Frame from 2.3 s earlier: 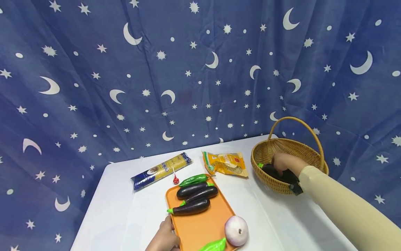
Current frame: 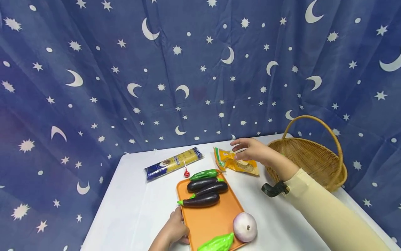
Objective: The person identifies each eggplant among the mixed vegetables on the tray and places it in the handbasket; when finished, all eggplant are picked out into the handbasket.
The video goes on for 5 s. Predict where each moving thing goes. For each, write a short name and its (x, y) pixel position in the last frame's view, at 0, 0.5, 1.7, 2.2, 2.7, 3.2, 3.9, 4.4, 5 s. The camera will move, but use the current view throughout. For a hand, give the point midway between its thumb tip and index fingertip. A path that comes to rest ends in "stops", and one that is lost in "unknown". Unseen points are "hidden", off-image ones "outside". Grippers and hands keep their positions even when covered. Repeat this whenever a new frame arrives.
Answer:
dark purple eggplant: (200, 201) (200, 201) (200, 201) (200, 201) (200, 204) (201, 204) (205, 182) (222, 166) (239, 158)
right hand: (232, 151) (217, 161) (196, 195) (198, 201) (200, 205) (200, 205) (206, 184) (221, 167) (238, 159)

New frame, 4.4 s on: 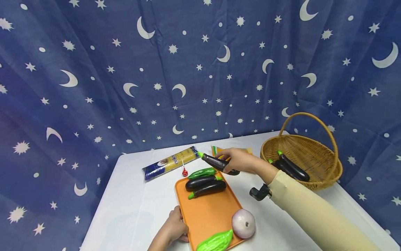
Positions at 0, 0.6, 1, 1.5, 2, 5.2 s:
dark purple eggplant: (219, 165) (237, 156) (242, 153) (254, 151) (266, 148) (294, 156)
right hand: (219, 165) (235, 157) (240, 154) (253, 152) (265, 151) (285, 155)

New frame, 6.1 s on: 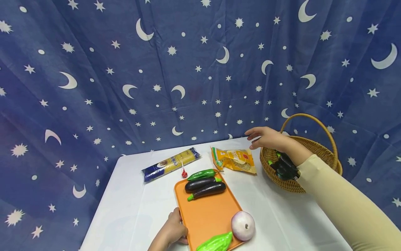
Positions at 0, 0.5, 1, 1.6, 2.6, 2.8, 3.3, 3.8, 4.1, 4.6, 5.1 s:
dark purple eggplant: (208, 190) (208, 190) (208, 190) (208, 190) (209, 193) (208, 193) (208, 189) (215, 184) (222, 174) (238, 159) (252, 151)
right hand: (246, 141) (229, 147) (213, 160) (206, 179) (209, 193) (209, 193) (208, 189) (215, 183) (222, 174) (237, 160) (252, 152)

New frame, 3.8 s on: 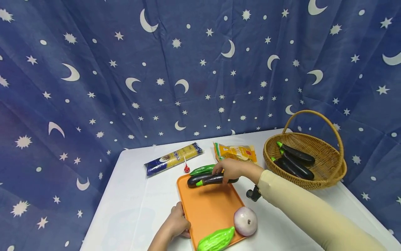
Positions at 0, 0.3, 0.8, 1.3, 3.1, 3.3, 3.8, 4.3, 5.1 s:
dark purple eggplant: (218, 180) (225, 170) (242, 156) (257, 148) (290, 150) (290, 155) (293, 160) hidden hidden
right hand: (218, 179) (225, 170) (241, 156) (256, 148) (287, 150) (287, 152) (289, 158) unknown

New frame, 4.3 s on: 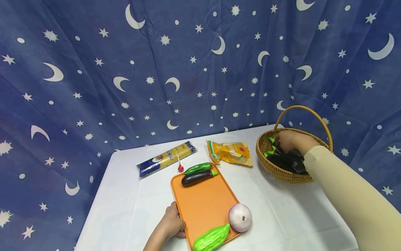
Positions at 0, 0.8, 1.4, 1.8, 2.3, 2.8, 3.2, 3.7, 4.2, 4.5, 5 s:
dark purple eggplant: (197, 178) (197, 178) (197, 178) (197, 178) (197, 178) (196, 178) (197, 178) (197, 180) (200, 170) (208, 161) (222, 151)

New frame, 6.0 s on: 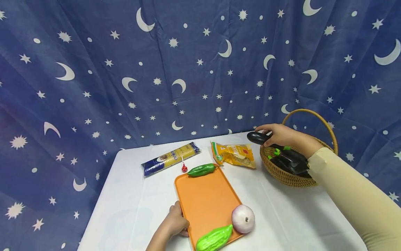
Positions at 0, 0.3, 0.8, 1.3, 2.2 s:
dark purple eggplant: (265, 141) (275, 141) (281, 145) (283, 149) (284, 160)
right hand: (258, 138) (267, 138) (274, 143) (277, 147) (280, 158)

